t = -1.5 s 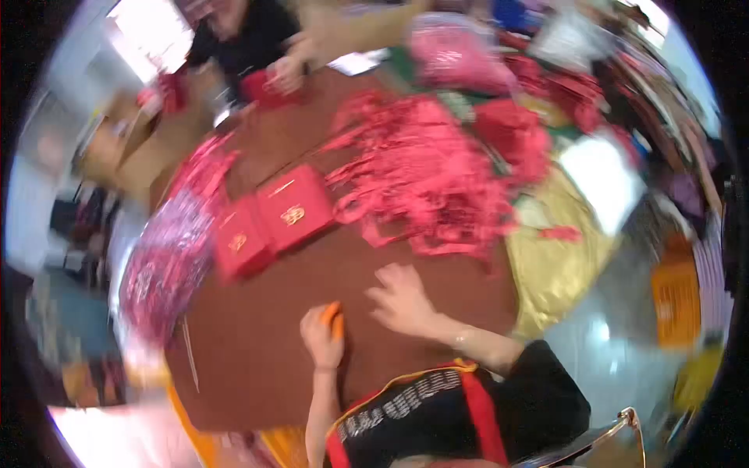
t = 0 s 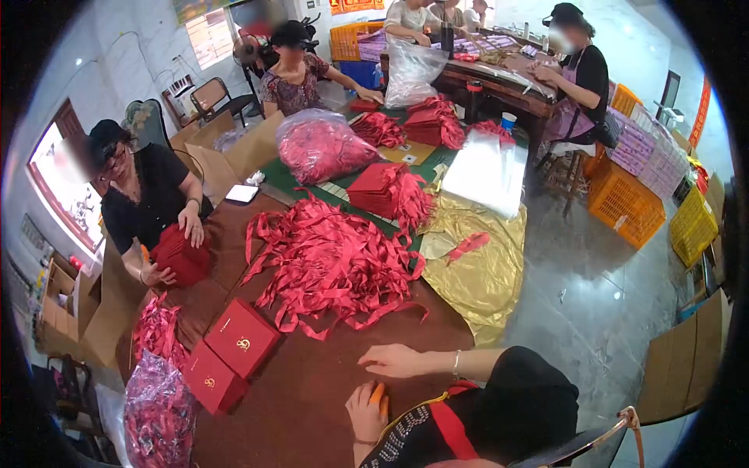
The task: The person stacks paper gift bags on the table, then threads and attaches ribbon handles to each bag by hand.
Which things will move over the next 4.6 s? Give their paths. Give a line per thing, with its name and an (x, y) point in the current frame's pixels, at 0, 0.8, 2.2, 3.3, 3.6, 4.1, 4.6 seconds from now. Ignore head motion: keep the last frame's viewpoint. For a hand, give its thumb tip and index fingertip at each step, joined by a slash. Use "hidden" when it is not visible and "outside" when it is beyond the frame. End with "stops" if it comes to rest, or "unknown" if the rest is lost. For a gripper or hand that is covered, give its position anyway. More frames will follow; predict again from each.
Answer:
red satin ribbon handle: hidden hidden hidden (305, 306) (288, 242) hidden hidden
left hand: (386, 399)/(381, 386) (376, 403)/(369, 393) outside stops
right hand: (371, 370)/(363, 364) (349, 388)/(341, 384) (330, 397)/(325, 396) (319, 304)/(308, 303) (294, 251)/(288, 237) (336, 379)/(323, 367) (333, 379)/(319, 366)

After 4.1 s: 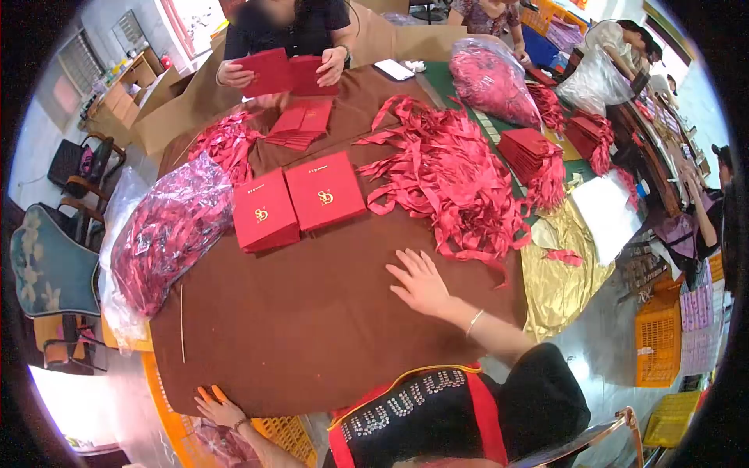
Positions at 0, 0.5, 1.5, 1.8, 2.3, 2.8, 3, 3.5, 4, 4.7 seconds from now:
left hand: (214, 388)/(198, 388) (213, 390)/(199, 390) (185, 330)/(175, 333) (179, 335)/(166, 331) (209, 334)/(192, 324) (261, 329)/(242, 319) (258, 329)/(242, 317) (256, 328)/(242, 319) (254, 216)/(246, 224) (254, 229)/(247, 229)
right hand: (395, 287)/(392, 268) (392, 286)/(390, 265) (394, 285)/(390, 266) (394, 286)/(390, 266) (393, 286)/(388, 267) (394, 291)/(388, 273) (396, 293)/(389, 277) (397, 295)/(390, 279) (396, 294)/(390, 280) (335, 221)/(329, 213)

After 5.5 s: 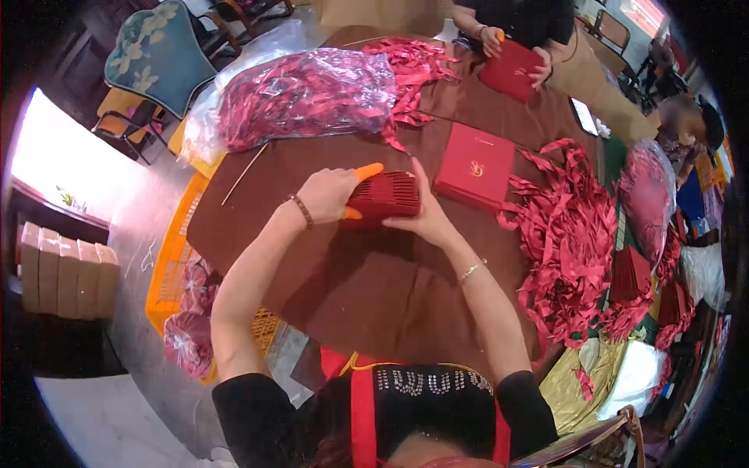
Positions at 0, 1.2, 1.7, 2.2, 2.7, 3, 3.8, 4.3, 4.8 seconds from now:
stack of red paper gift bags: (384, 199) (373, 202) (379, 214) (356, 231) (299, 202) (301, 202) (402, 133) (412, 132) (413, 134)
red satin ribbon handle: (394, 138) (394, 138) (394, 138) (394, 138) (407, 107) (408, 91) hidden hidden hidden
left hand: (359, 217)/(376, 169) (357, 204)/(354, 190) (372, 224)/(354, 191) (348, 240)/(337, 213) (288, 224)/(285, 206) (288, 226)/(284, 209) (398, 137)/(385, 134) (413, 139)/(393, 155) (417, 137)/(393, 152)
right hand: (390, 218)/(414, 160) (383, 210)/(392, 185) (389, 216)/(399, 191) (367, 209)/(370, 195) (380, 114)/(383, 115) (407, 96)/(410, 92) (498, 151)/(504, 139) (492, 166)/(495, 162) (500, 164)/(498, 159)

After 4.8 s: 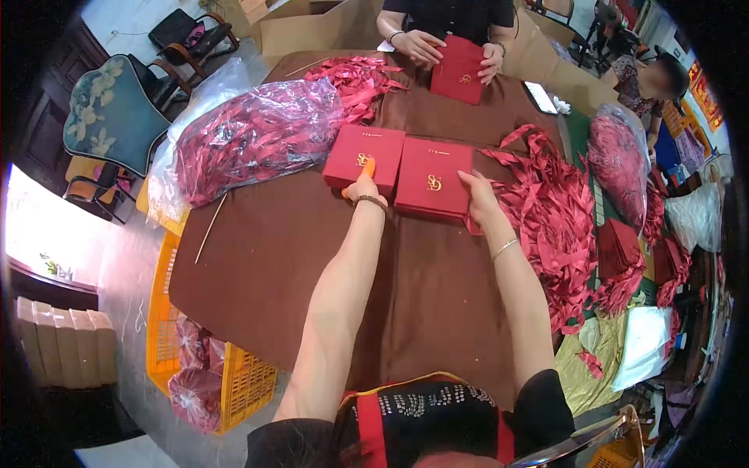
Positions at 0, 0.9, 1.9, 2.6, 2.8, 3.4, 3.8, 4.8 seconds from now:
stack of red paper gift bags: (364, 160) (408, 323) (427, 304) (429, 305) (431, 295) stops
red satin ribbon handle: hidden hidden hidden hidden hidden hidden (528, 250) (433, 331)
left hand: (370, 161)/(349, 180) (401, 323)/(416, 287) (407, 300)/(396, 272) (408, 301)/(398, 274) (411, 297)/(395, 274) (416, 303)/(393, 265) (404, 296)/(386, 265) (437, 246)/(436, 219)
right hand: (459, 170)/(458, 165) (432, 323)/(424, 269) (456, 287)/(481, 261) (468, 293)/(481, 271) (460, 307)/(476, 279) (492, 285)/(504, 266) (521, 256)/(529, 247) (430, 372)/(424, 369)

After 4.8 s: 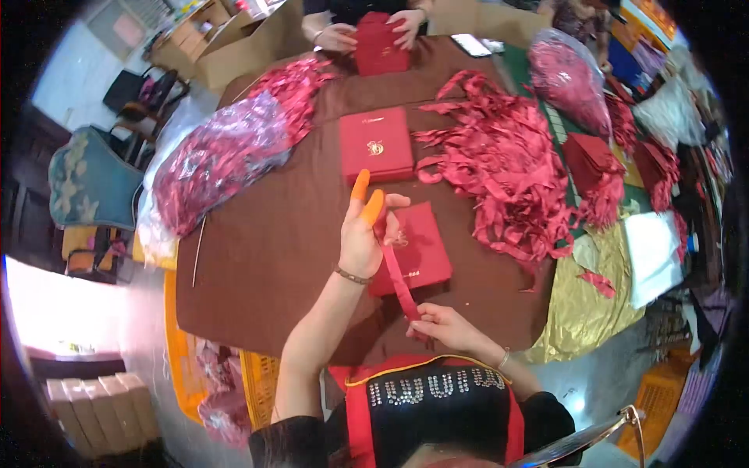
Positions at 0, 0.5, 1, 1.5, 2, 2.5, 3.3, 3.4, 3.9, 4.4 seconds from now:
red satin ribbon handle: (398, 277) (383, 294) (374, 292) (343, 255) (333, 265) (320, 246) (328, 255) stops
left hand: (370, 193)/(367, 171) (341, 245)/(341, 216) (317, 245)/(327, 232) (269, 253)/(282, 243) (274, 257)/(274, 243) (381, 248)/(378, 232) (389, 264)/(390, 253) (389, 264)/(389, 253) (391, 264)/(389, 255) (388, 252)/(390, 241)
right hand: (414, 323)/(409, 322) (438, 329)/(434, 316) (454, 309)/(449, 303) (423, 252)/(423, 249) (426, 240)/(428, 229) (429, 215)/(428, 200) (422, 223)/(421, 203) (422, 224)/(422, 202) (422, 227)/(425, 219) (427, 231)/(426, 227)

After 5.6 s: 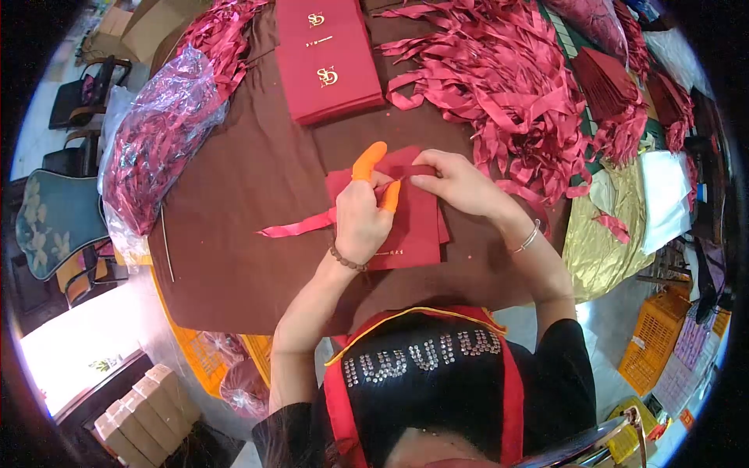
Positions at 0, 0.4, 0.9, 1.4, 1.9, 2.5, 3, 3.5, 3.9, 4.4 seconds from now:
red paper gift bag with gold logo: (404, 220) (406, 221) (409, 221) (411, 222) (404, 222) (405, 223) (408, 220) (408, 234) (404, 229) (396, 240)
left hand: (393, 189)/(382, 184) (393, 185)/(382, 150) (392, 183)/(389, 170) (397, 197)/(400, 172) (394, 188)/(387, 173) (397, 185)/(402, 171) (393, 189)/(390, 179) (405, 199)/(415, 169) (397, 200)/(392, 173) (397, 205)/(391, 175)
right hand: (415, 179)/(414, 170) (415, 182)/(413, 169) (416, 185)/(413, 171) (422, 185)/(415, 170) (420, 181)/(420, 166) (419, 181)/(420, 166) (420, 185)/(420, 170) (419, 190)/(414, 174) (421, 189)/(418, 175) (415, 201)/(412, 189)

